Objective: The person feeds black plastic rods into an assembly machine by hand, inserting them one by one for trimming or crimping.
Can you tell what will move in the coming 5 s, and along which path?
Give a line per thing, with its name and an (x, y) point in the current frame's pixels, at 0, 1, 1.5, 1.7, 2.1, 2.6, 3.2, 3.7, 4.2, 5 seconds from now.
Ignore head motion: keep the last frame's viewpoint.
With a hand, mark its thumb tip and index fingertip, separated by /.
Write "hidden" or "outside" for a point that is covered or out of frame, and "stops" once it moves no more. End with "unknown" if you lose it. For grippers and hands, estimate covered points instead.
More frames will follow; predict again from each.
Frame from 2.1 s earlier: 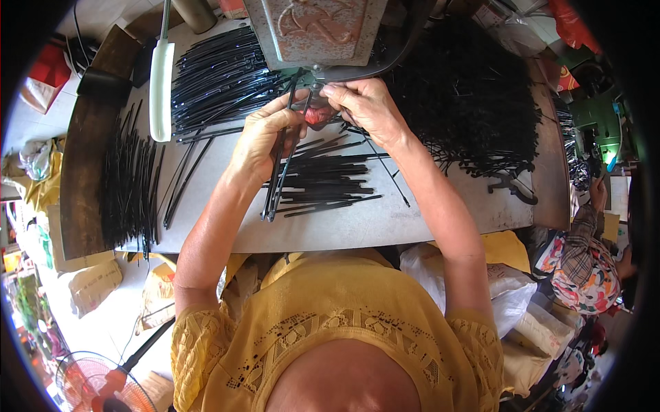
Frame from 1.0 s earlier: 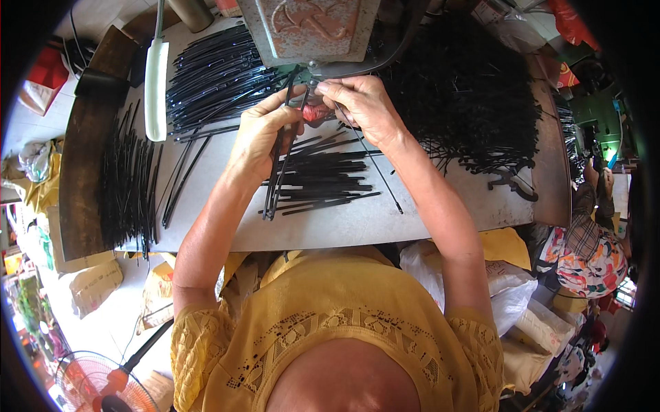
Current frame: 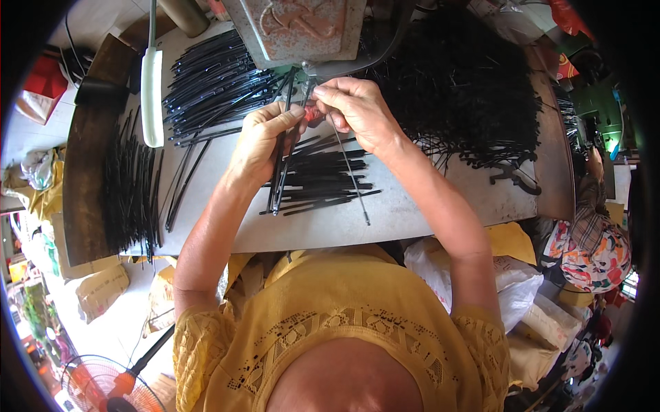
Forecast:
thin black wire with end tip: (344, 157) (329, 151) (315, 151) (311, 152) (297, 154) hidden hidden hidden hidden hidden
short black rod: hidden hidden hidden hidden hidden hidden hidden hidden (303, 124) (291, 95)
left hand: (301, 109)/(300, 118) (305, 104)/(303, 110) (304, 100)/(300, 108) (303, 100)/(302, 105) (297, 102)/(294, 105) (185, 150)/(178, 141) (296, 144)/(297, 140) (312, 145)/(311, 140) (295, 134)/(302, 121) (285, 103)/(287, 94)
right hand: (319, 91)/(315, 100) (314, 86)/(316, 104) (310, 87)/(312, 101) (313, 87)/(311, 100) (397, 85)/(391, 88) (388, 104)/(386, 100) (387, 102)/(382, 97) (390, 99)/(385, 93) (385, 102)/(379, 98) (337, 108)/(335, 107)

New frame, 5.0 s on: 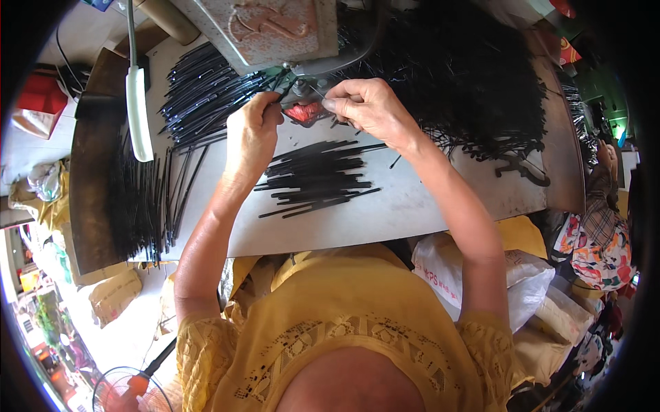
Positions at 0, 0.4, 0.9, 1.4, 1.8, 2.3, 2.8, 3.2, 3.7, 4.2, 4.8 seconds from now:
short black rod: (282, 97) (280, 97) (282, 96) (283, 95) (283, 95) (290, 91) (327, 109) (340, 110) (333, 123) (337, 113) (332, 112)
left hand: (276, 105)/(278, 96) (277, 103)/(281, 96) (280, 103)/(284, 97) (281, 101)/(283, 94) (280, 102)/(283, 96) (286, 115)/(281, 95) (301, 94)/(303, 104) (315, 119)/(319, 124) (259, 102)/(260, 96) (269, 117)/(269, 99) (273, 110)/(275, 91)
right hand: (329, 107)/(327, 106) (329, 80)/(327, 83) (335, 71)/(332, 73) (331, 71)/(329, 72) (332, 72)/(328, 72) (332, 74)/(330, 75) (334, 87)/(329, 90) (353, 89)/(352, 88) (326, 110)/(327, 114) (315, 95)/(322, 108) (312, 86)/(321, 105)

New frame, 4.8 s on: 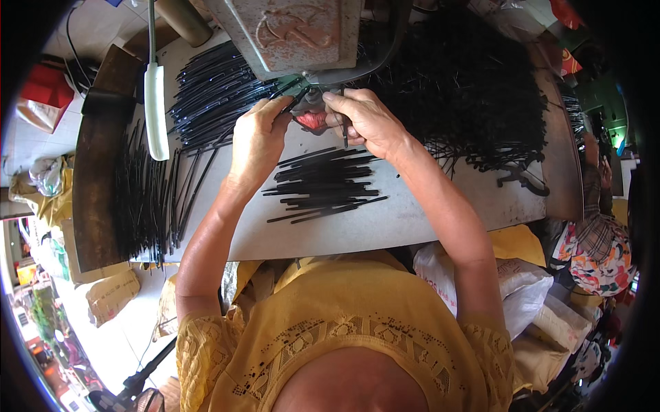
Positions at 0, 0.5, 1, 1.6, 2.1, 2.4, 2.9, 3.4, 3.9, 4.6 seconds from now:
long black channel rib: (276, 115) (277, 114) (276, 116) (265, 142) (294, 139) (316, 88) (310, 87) (308, 91) (298, 106) (273, 157)
left hand: (286, 116)/(288, 97) (285, 116)/(290, 98) (286, 117)/(290, 101) (268, 136)/(272, 147) (300, 140)/(290, 137) (314, 116)/(320, 127) (281, 83)/(290, 93) (278, 88)/(289, 95) (275, 91)/(281, 97) (281, 109)/(283, 111)
right hand: (326, 94)/(333, 114) (324, 97)/(331, 114) (325, 97)/(332, 114) (318, 103)/(320, 117) (335, 98)/(325, 105) (366, 75)/(353, 78) (361, 74)/(347, 76) (359, 75)/(345, 79) (463, 137)/(459, 128) (453, 129)/(452, 119)

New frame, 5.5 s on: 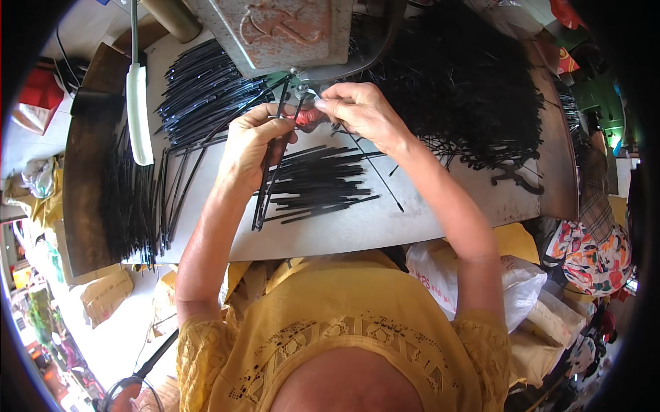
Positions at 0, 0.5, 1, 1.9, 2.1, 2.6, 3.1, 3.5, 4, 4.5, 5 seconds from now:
long black channel rib: (269, 157) (264, 157) (267, 157) (283, 153) (284, 152) (279, 153) (222, 170) hidden hidden hidden hidden
thin black wire with end tip: (363, 152) (371, 150) (368, 150) (327, 167) (320, 162) (301, 165) (242, 181) hidden hidden hidden hidden
left hand: (289, 119)/(294, 112) (284, 117)/(289, 109) (286, 117)/(290, 112) (297, 111)/(298, 118) (296, 108)/(296, 116) (294, 106)/(288, 117) (245, 118)/(240, 129) (206, 157)/(203, 150) (299, 152)/(299, 141) (302, 139)/(306, 135) (294, 142)/(304, 123)
right hand: (321, 103)/(323, 109) (315, 91)/(313, 101) (313, 93)/(315, 106) (308, 96)/(308, 109) (304, 94)/(306, 108) (325, 91)/(321, 100) (383, 114)/(380, 114) (392, 116)/(389, 112) (389, 112)/(382, 108) (381, 101)/(376, 94) (358, 100)/(357, 103)

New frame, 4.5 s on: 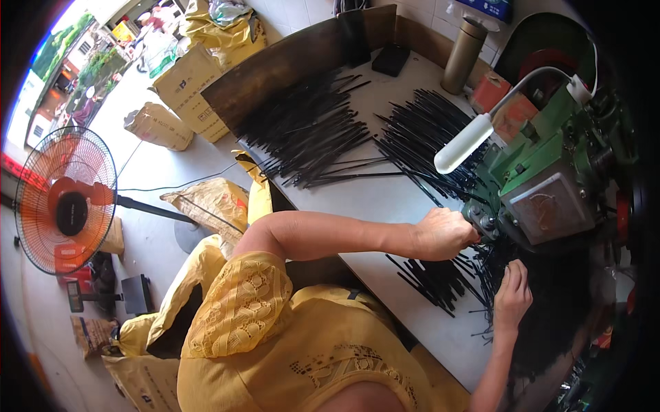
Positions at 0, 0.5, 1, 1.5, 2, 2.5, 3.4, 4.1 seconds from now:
short black rod: hidden hidden (473, 209) (472, 209) (476, 211) (496, 234) hidden hidden
left hand: (462, 243)/(464, 243) (457, 239)/(472, 236) (458, 209)/(471, 206) (463, 209)/(472, 204) (466, 215)/(475, 206) (459, 185)/(465, 180) (460, 214)/(470, 206) (458, 210)/(471, 204)
right hand: (509, 268)/(512, 263) (499, 254)/(496, 255) (493, 237)/(487, 239) (494, 230)/(488, 235) (493, 227)/(486, 234) (494, 226)/(485, 230) (508, 233)/(504, 227) (505, 230)/(502, 224)

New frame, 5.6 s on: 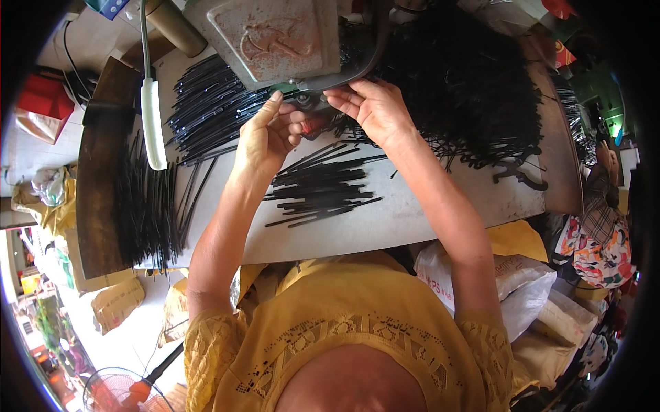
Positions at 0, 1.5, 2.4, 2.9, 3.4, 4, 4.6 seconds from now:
long black channel rib: (309, 96) (305, 104) (273, 164) (275, 163) (276, 161) (275, 161) (291, 155)
thin black wire with end tip: hidden hidden hidden (370, 152) (370, 150) (355, 163) (330, 167)
left hand: (281, 96)/(293, 108) (266, 98)/(276, 103) (288, 129)/(290, 117) (291, 126)/(295, 112) (292, 125)/(295, 109) (291, 122)/(289, 134) (302, 115)/(303, 125)
right hand: (352, 75)/(341, 77) (439, 130)/(436, 122) (349, 107)/(348, 99) (315, 101)/(322, 115) (313, 99)/(320, 112) (317, 108)/(319, 118) (309, 101)/(312, 115)

